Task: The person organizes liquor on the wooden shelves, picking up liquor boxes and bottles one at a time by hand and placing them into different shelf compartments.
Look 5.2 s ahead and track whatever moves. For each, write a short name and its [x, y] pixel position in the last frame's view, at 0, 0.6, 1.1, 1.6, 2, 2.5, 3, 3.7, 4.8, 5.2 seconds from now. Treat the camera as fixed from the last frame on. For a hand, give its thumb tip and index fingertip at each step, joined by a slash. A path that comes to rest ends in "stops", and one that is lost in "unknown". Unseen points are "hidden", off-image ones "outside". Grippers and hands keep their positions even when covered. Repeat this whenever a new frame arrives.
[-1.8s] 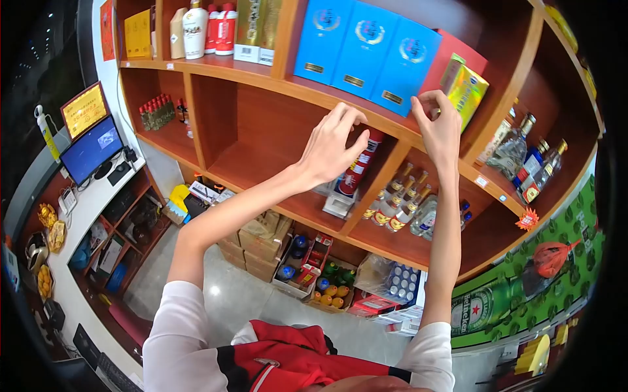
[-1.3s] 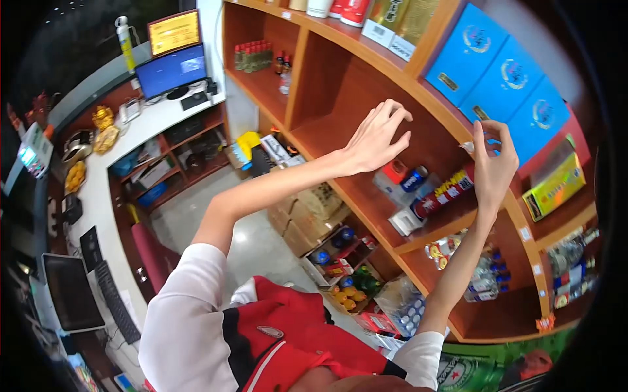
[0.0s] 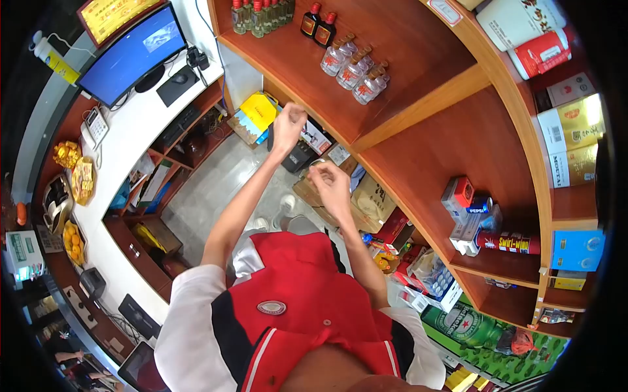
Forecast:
small clear gold-capped liquor bottle: [333, 61] [332, 58] [296, 102] [371, 183] [410, 145] [409, 117] [414, 112] hidden hidden hidden
small clear gold-capped liquor bottle: [350, 75] [350, 75] [350, 75] [350, 75] [350, 75] [350, 75] [350, 75] [350, 75] [307, 96] [311, 148]
left hand: [304, 115]/[301, 110] [336, 50]/[329, 48] [288, 80]/[304, 84] [376, 195]/[386, 163] [420, 155]/[414, 130] [416, 136]/[407, 112] [417, 130]/[406, 111] [354, 77]/[343, 62] [299, 69]/[305, 73] [309, 122]/[316, 122]
right hand: [312, 169]/[312, 173] [319, 112]/[315, 119] [296, 124]/[312, 105] [363, 196]/[382, 189] [407, 161]/[414, 153] [406, 125]/[411, 120] [412, 121]/[417, 118] [397, 147]/[409, 150] [308, 118]/[323, 107] [318, 165]/[332, 148]

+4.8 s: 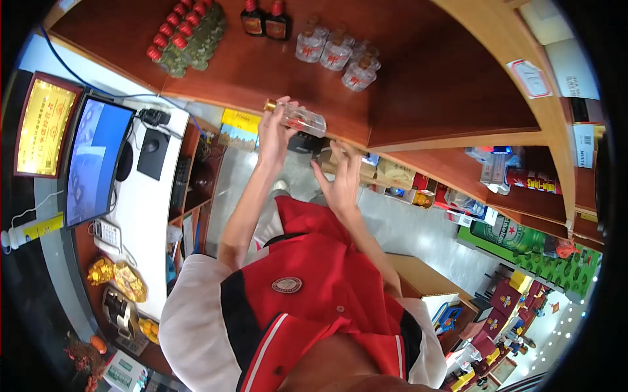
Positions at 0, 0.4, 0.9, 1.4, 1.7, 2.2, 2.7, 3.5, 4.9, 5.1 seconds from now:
small clear gold-capped liquor bottle: [298, 119] [334, 178] [420, 172] [414, 110] [414, 91] [413, 93] hidden hidden [417, 92] [417, 92]
small clear gold-capped liquor bottle: [358, 74] [358, 74] [358, 74] [358, 74] [358, 74] [358, 74] [358, 74] [349, 78] [423, 138] [420, 125]
left hand: [279, 105]/[285, 98] [326, 173]/[330, 160] [432, 186]/[427, 158] [426, 127]/[418, 102] [425, 119]/[410, 93] [426, 114]/[411, 93] [379, 156]/[378, 156] [369, 82]/[351, 68] [437, 150]/[427, 129] [430, 139]/[420, 114]
right hand: [320, 161]/[333, 146] [348, 197]/[358, 181] [414, 182]/[428, 172] [419, 122]/[423, 114] [415, 107]/[423, 93] [412, 103]/[424, 89] [414, 124]/[419, 119] [394, 190]/[394, 189] [422, 148]/[428, 139] [422, 132]/[421, 125]

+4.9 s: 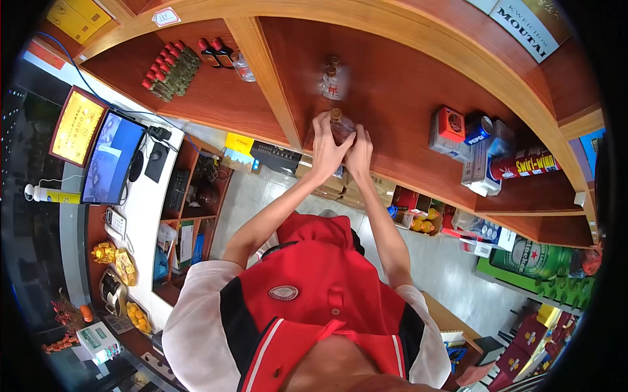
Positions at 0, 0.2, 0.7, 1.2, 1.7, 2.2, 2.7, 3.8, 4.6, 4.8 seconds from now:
small clear gold-capped liquor bottle: [341, 126] [338, 115] [330, 96] stops
small clear gold-capped liquor bottle: [286, 72] [286, 72] [286, 72] [286, 72] [286, 72] [273, 82] [239, 162] [330, 121] [330, 109] [330, 106]
left hand: [353, 134]/[332, 112] [347, 125]/[325, 101] [335, 150]/[327, 132] [256, 121]/[253, 116] [291, 76]/[269, 59] [280, 86]/[259, 73] [226, 164]/[224, 146] [337, 136]/[317, 109] [331, 141]/[329, 132] [287, 161]/[292, 161]
right hand: [349, 140]/[353, 129] [349, 124]/[347, 116] [333, 110]/[345, 90] [331, 111]/[353, 97] [333, 164]/[343, 160] [322, 184]/[328, 179] [245, 185]/[246, 167] [338, 133]/[341, 121] [333, 118]/[342, 102] [328, 119]/[342, 103]

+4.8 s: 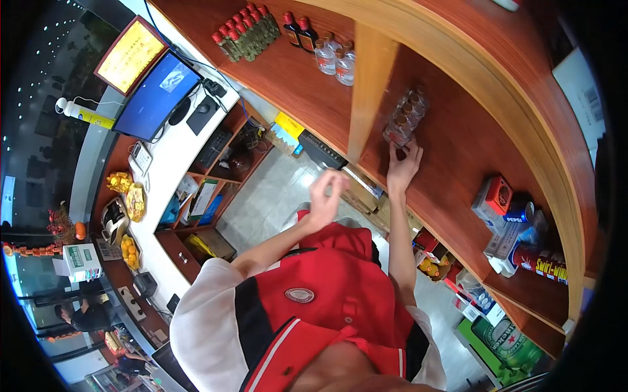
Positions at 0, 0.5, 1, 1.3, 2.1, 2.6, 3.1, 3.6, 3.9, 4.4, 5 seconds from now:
small clear gold-capped liquor bottle: [372, 70] [372, 70] [377, 72] [381, 79] [288, 167] [370, 189] [390, 154] [391, 140] hidden hidden hidden
small clear gold-capped liquor bottle: [345, 69] [345, 69] [345, 69] [345, 69] [345, 69] [345, 69] [345, 69] [345, 69] [345, 69] [343, 67] [299, 128]
left hand: [341, 175]/[345, 177] [364, 89]/[354, 66] [383, 79]/[364, 53] [384, 83]/[371, 61] [278, 174]/[276, 147] [363, 212]/[363, 169] [393, 176]/[381, 141] [358, 180]/[362, 172] [323, 117]/[325, 114] [353, 71]/[334, 53] [293, 131]/[286, 110]
right hand: [392, 145]/[412, 135] [377, 180]/[394, 177] [375, 212]/[387, 211] [375, 209]/[386, 208] [298, 190]/[302, 174] [373, 202]/[384, 190] [392, 169]/[400, 159] [388, 155]/[410, 140] [384, 153]/[408, 139] [378, 188]/[403, 183] [315, 186]/[326, 174]

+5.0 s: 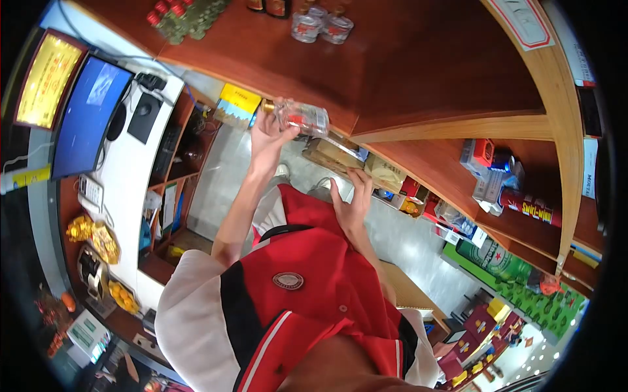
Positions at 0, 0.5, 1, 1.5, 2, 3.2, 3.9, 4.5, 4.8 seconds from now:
small clear gold-capped liquor bottle: [301, 118] [351, 177] [393, 148] [388, 127] hidden hidden [392, 128] stops
small clear gold-capped liquor bottle: [337, 28] [337, 28] [337, 28] [337, 28] [337, 28] [293, 150] [428, 181] [434, 108] [435, 105]
left hand: [301, 126]/[281, 99] [365, 197]/[346, 164] [402, 171]/[392, 137] [385, 175]/[386, 155] [345, 49]/[329, 27] [289, 163]/[279, 129] [417, 197]/[423, 160] [391, 160]/[392, 152] [387, 153]/[387, 145]
right hand: [335, 182]/[351, 169] [360, 193]/[370, 179] [393, 159]/[403, 146] [389, 145]/[404, 128] [383, 148]/[411, 135] [312, 179]/[322, 166] [410, 180]/[426, 172] [423, 114]/[434, 108] [424, 100]/[436, 93]

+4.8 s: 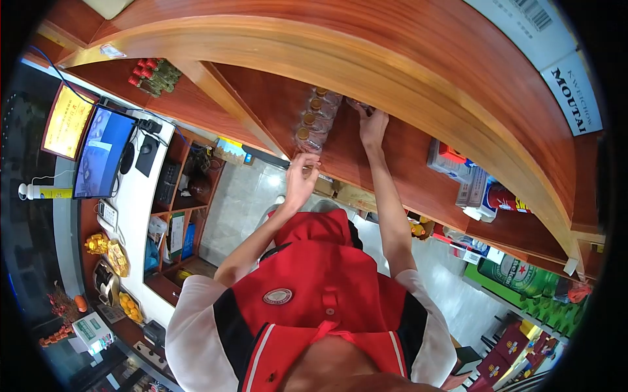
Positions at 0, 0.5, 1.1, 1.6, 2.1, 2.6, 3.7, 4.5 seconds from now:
small clear gold-capped liquor bottle: [362, 105] [360, 89] hidden hidden hidden [354, 92] stops
small clear gold-capped liquor bottle: [235, 67] [235, 67] [231, 64] [210, 108] [234, 192] [342, 179] [359, 103] hidden
left hand: [316, 166]/[315, 159] [273, 172]/[276, 172] [243, 66]/[215, 58] [211, 113]/[203, 100] [234, 205]/[226, 178] [349, 190]/[333, 162] [330, 178]/[331, 168] [248, 62]/[220, 53]
right hand: [357, 105]/[370, 94] [357, 102]/[370, 93] [357, 168]/[373, 165] [286, 203]/[289, 201] [259, 208]/[259, 192] [350, 186]/[356, 172] [358, 118]/[373, 102] [344, 173]/[366, 162]

